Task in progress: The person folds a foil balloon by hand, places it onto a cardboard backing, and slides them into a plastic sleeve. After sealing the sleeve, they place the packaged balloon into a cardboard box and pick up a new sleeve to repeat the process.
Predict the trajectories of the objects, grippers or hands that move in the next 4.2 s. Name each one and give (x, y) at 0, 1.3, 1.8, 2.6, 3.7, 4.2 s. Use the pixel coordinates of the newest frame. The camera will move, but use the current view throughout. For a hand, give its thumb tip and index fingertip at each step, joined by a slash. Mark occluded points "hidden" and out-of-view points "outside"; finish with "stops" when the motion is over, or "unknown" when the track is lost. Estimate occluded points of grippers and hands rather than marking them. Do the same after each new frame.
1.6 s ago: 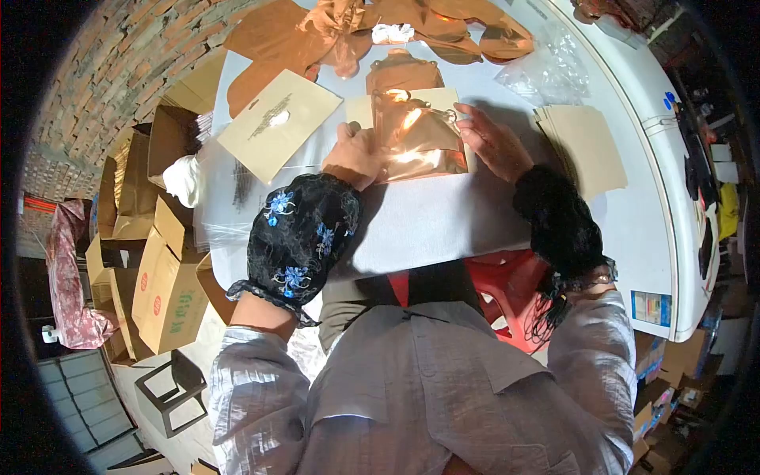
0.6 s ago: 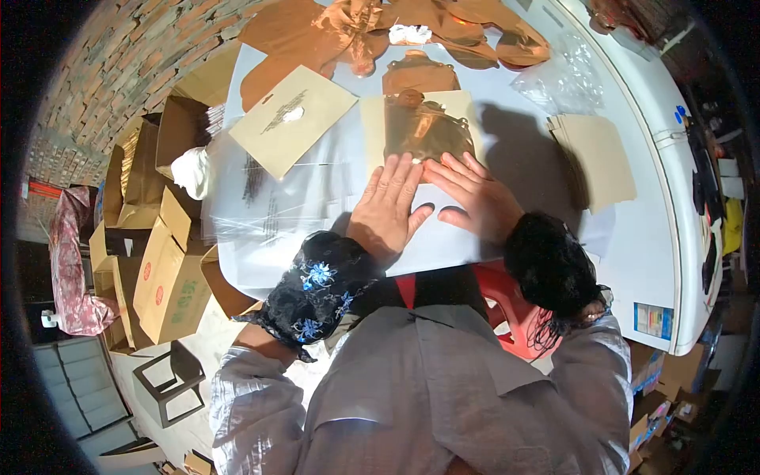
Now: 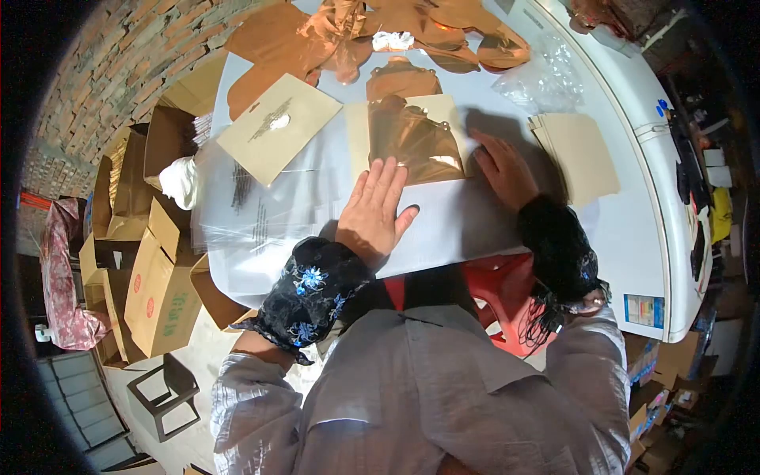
copper foil balloon: (411, 126) (401, 95) (401, 92) (401, 92) (412, 89) (414, 80)
plain cardboard card: (408, 138) (414, 161) (405, 156) (407, 160) stops
left hand: (414, 211)/(402, 168) (413, 211)/(408, 184) (413, 213)/(402, 180) (408, 232)/(390, 195) (390, 86)/(371, 88) (396, 92)/(392, 83)
right hand: (479, 157)/(477, 134) (461, 146)/(471, 130) (410, 165)/(405, 139) (409, 171)/(404, 141) stops

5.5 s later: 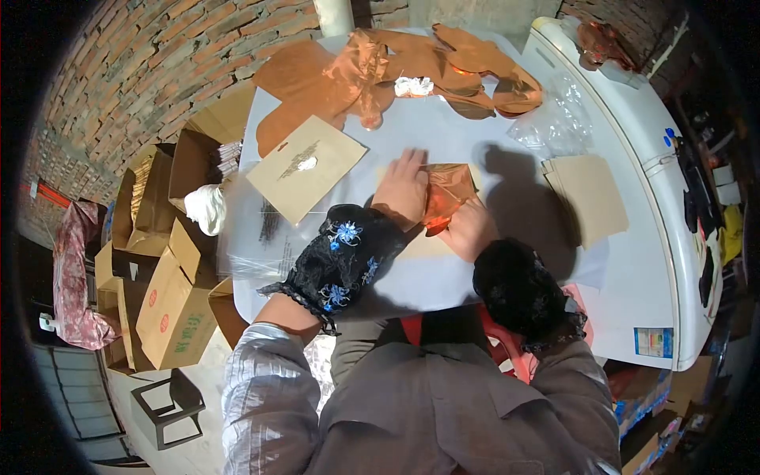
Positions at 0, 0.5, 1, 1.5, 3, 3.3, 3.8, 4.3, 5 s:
plain cardboard card: (425, 220) (425, 220) (425, 220) (425, 220) (611, 240) (585, 177) (565, 221) stops
left hand: (424, 187)/(424, 169) (433, 199)/(428, 171) (438, 205)/(428, 172) (442, 196)/(435, 165) (439, 207)/(443, 176) (435, 198)/(433, 169) (439, 201)/(432, 173) (436, 193)/(433, 171) (436, 220)/(433, 181)
right hand: (436, 228)/(446, 218) (434, 225)/(441, 214) (450, 188)/(449, 168) (448, 197)/(446, 170) (663, 257)/(665, 249) (605, 233)/(607, 221) (514, 250)/(512, 231) (446, 226)/(458, 223) (442, 228)/(455, 218)

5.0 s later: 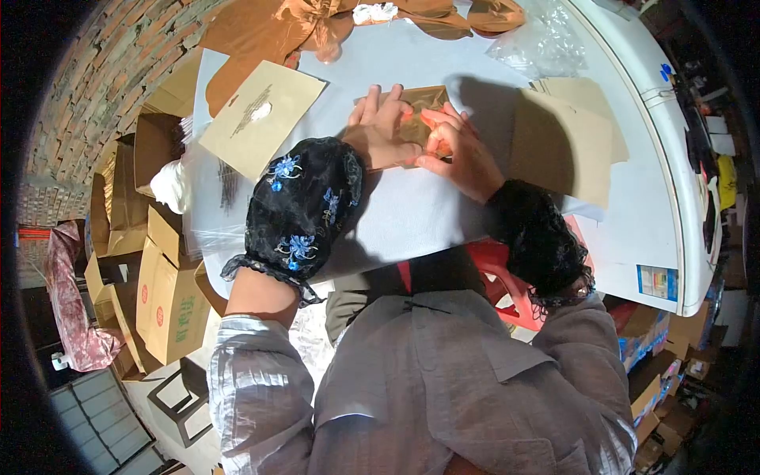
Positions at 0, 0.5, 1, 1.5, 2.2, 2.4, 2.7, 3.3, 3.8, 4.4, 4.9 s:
left hand: (414, 151)/(407, 108) (415, 146)/(407, 107) (418, 142)/(410, 110) (413, 139)/(409, 110) (413, 140)/(408, 111) (412, 140)/(408, 111) (408, 141)/(411, 111) (408, 139)/(410, 111) (410, 142)/(409, 114) (411, 138)/(412, 113) (410, 124)/(412, 115)
right hand: (423, 160)/(437, 146) (428, 155)/(430, 149) (430, 168)/(413, 157) (437, 177)/(425, 153) (445, 163)/(435, 154) (465, 156)/(459, 141) (476, 151)/(467, 125) (478, 134)/(467, 122) (451, 154)/(447, 103) (418, 150)/(417, 142) (419, 156)/(416, 147)

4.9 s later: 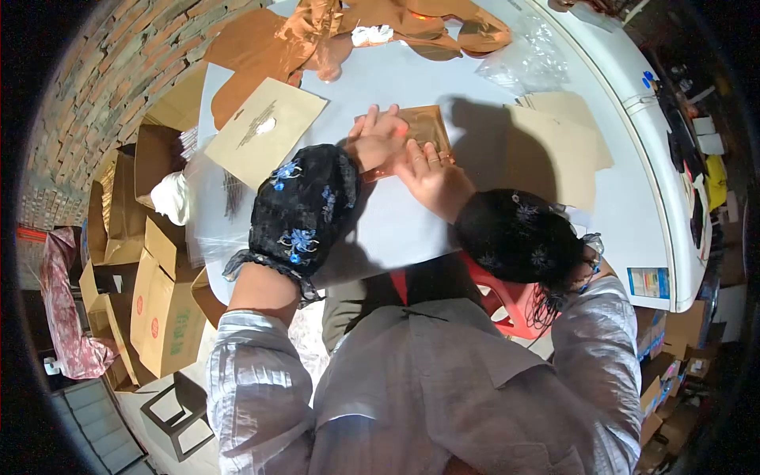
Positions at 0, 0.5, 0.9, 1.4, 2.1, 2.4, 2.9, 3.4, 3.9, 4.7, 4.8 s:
copper foil balloon: (411, 137) (471, 93) (413, 139) (404, 140) (360, 158) (381, 159) (386, 161) (412, 159) (505, 256) (450, 287) (449, 281)
clear plastic sleeve with cardboard backing: (265, 131) (265, 131) (265, 131) (265, 131) (265, 131) (264, 130) (267, 128) (281, 141) (390, 203) stops
left hand: (403, 140)/(404, 131) (360, 139)/(362, 129) (312, 174)/(313, 165) (358, 130)/(374, 145) (325, 154)/(332, 156) (261, 157)/(252, 144) (280, 162)/(266, 142) (285, 177)/(281, 175) (407, 258)/(394, 246) (401, 250)/(400, 245) (403, 251)/(401, 244)
right hand: (411, 168)/(409, 160) (494, 109)/(482, 101) (440, 148)/(431, 141) (431, 148)/(419, 131) (390, 168)/(376, 161) (414, 167)/(404, 161) (415, 168)/(404, 163) (444, 177)/(431, 168) (520, 290)/(514, 273) (479, 298)/(473, 295) (477, 295)/(471, 290)

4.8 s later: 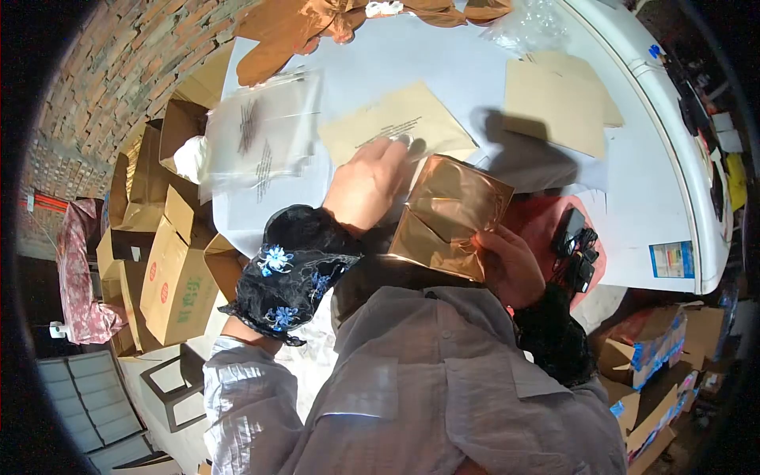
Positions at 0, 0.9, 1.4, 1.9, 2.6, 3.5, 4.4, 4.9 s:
copper foil balloon: (451, 217) (442, 149) (435, 145) (454, 143) (444, 148) stops
clear plastic sleeve with cardboard backing: (397, 138) (407, 143) (413, 148) (420, 150) (431, 152) stops
left hand: (400, 171)/(397, 163) (453, 193)/(455, 175) (471, 183)/(469, 166) (422, 157)/(429, 140) (400, 138)/(400, 119) (411, 165)/(422, 136) (412, 174)/(423, 145) (415, 178)/(441, 159)
right hand: (482, 233)/(476, 230) (472, 175)/(459, 166) (456, 176)/(448, 168) (462, 165)/(454, 158) (456, 165)/(452, 159) (452, 166)/(456, 157) (462, 170)/(458, 165) (503, 171)/(503, 152)

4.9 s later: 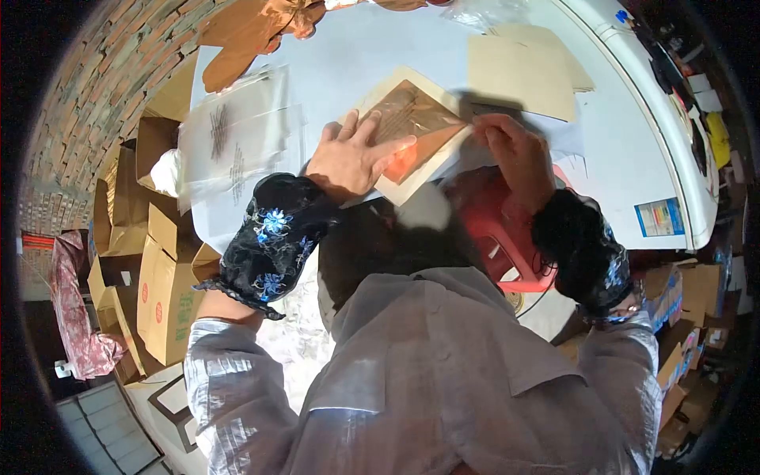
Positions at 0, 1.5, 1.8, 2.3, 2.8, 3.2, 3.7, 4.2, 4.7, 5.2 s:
copper foil balloon: (410, 128) (386, 116) (386, 117) (391, 117) (389, 112) (397, 116) (407, 116) (398, 113) (390, 114) (391, 122)
clear plastic sleeve with cardboard backing: (406, 134) (383, 121) (384, 119) (393, 118) (389, 111) (397, 117) (409, 117) (399, 116) (390, 117) (389, 124)
left hand: (387, 160)/(412, 139) (406, 192)/(397, 148) (408, 196)/(398, 151) (383, 184)/(394, 153) (427, 180)/(407, 135) (433, 182)/(416, 135) (449, 171)/(426, 128) (432, 175)/(419, 129) (428, 163)/(419, 129) (411, 168)/(413, 137)
right hand: (475, 143)/(473, 125) (420, 152)/(408, 140) (434, 163)/(411, 137) (427, 183)/(412, 133) (432, 170)/(430, 117) (460, 184)/(467, 137) (457, 174)/(472, 141) (499, 73)/(495, 60) (494, 1)/(498, 2) (499, 3)/(501, 4)

